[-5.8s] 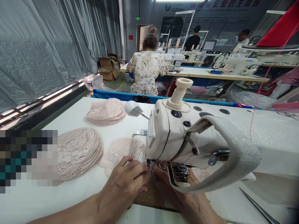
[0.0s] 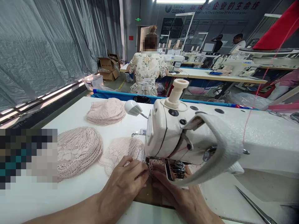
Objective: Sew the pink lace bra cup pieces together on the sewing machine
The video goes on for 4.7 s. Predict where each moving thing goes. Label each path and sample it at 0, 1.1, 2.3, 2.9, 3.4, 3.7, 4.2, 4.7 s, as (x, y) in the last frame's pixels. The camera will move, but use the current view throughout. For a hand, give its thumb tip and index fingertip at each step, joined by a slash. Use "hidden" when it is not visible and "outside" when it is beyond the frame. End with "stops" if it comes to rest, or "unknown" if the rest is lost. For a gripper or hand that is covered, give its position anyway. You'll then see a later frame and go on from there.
left hand: (147, 176)/(150, 183) (151, 179)/(147, 184) (154, 180)/(146, 187) (150, 177)/(145, 188) (151, 179)/(147, 185) (151, 179)/(147, 189) (148, 178)/(150, 187) (148, 179)/(150, 187)
right hand: (160, 173)/(153, 174) (153, 179)/(151, 172) (154, 181)/(151, 173) (155, 182)/(152, 171) (156, 181)/(152, 172) (156, 181)/(153, 174) (159, 179)/(153, 174) (160, 179)/(154, 176)

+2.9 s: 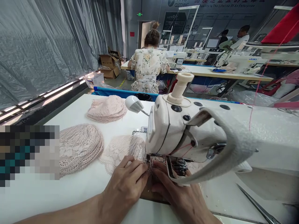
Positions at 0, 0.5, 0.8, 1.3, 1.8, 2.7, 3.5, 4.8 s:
pink lace bra cup piece: (124, 151) (124, 151) (124, 152) (124, 151) (124, 152) (124, 151) (124, 151) (118, 149)
pink lace bra cup piece: (182, 170) (182, 171) (182, 170) (183, 171) (182, 170) (182, 171) (183, 170) (204, 170)
left hand: (151, 174)/(146, 185) (152, 176)/(148, 182) (152, 176)/(148, 185) (149, 175)/(150, 183) (149, 175)/(151, 184) (153, 175)/(149, 187) (151, 177)/(148, 187) (126, 160)/(137, 154)
right hand: (156, 179)/(153, 169) (156, 178)/(153, 169) (157, 178)/(154, 171) (159, 176)/(154, 171) (160, 176)/(155, 173) (160, 175)/(154, 172) (160, 176)/(155, 172) (174, 175)/(177, 177)

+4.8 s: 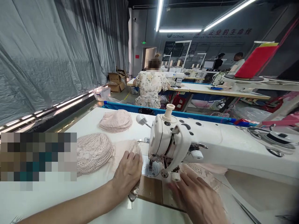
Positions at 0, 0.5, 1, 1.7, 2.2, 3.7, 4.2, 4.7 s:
pink lace bra cup piece: (125, 156) (154, 206) (150, 197) (158, 189) (161, 181) (159, 180) (160, 180) (159, 177)
pink lace bra cup piece: (199, 177) (204, 189) stops
left hand: (132, 166)/(141, 161) (135, 179)/(145, 165) (143, 175)/(149, 178) (145, 176)/(152, 177) (145, 183)/(149, 187) (143, 181)/(145, 189) (143, 186)/(146, 190) (144, 184)/(147, 189)
right hand: (171, 178)/(175, 183) (170, 180)/(167, 180) (155, 183)/(156, 182) (159, 176)/(161, 177) (153, 202)/(147, 204) (152, 201)/(147, 206) (153, 203)/(148, 210) outside/(151, 186)

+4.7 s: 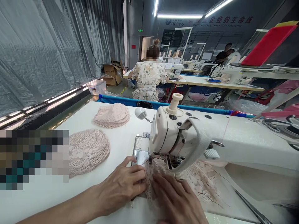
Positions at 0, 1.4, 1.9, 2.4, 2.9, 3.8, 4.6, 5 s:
pink lace bra cup piece: (161, 174) (162, 169) (146, 206) outside (149, 207) (149, 180) (149, 171) (150, 171)
pink lace bra cup piece: (205, 182) (205, 182) (209, 192) (212, 192) stops
left hand: (145, 182)/(148, 187) (152, 179)/(154, 179) outside (148, 200)/(142, 199) (143, 173)/(146, 175) (145, 154)/(146, 156) (141, 182)/(144, 188) (147, 181)/(142, 190)
right hand: outside/(152, 183) (156, 188)/(154, 169) (180, 183)/(184, 183) outside/(149, 179) (162, 178)/(167, 192) (159, 171)/(162, 168) (153, 195)/(154, 195) (156, 188)/(154, 196)

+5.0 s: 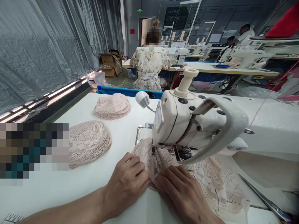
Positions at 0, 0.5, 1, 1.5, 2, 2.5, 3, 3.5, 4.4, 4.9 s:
pink lace bra cup piece: (154, 162) (154, 162) (155, 161) (154, 154) (150, 147) (150, 153) (146, 139) (116, 183) (110, 187) (116, 206)
pink lace bra cup piece: (219, 185) (219, 185) (219, 185) (219, 185) (219, 185) (219, 185) (219, 185) (207, 179) (235, 188) (235, 188)
left hand: (151, 172)/(146, 180) (149, 177)/(146, 188) (149, 180)/(150, 184) (157, 169)/(157, 168) (153, 164)/(152, 166) (143, 165)/(146, 161) (145, 151)/(152, 151) outside/(110, 220) (132, 203)/(146, 207) (141, 169)/(146, 160)
right hand: (160, 179)/(158, 185) (163, 190)/(155, 192) (159, 190)/(153, 193) (161, 179)/(158, 154) (160, 197)/(156, 161) (161, 199)/(156, 171) (161, 174)/(160, 157) (169, 173)/(176, 165) outside/(149, 207) (167, 205)/(155, 203)

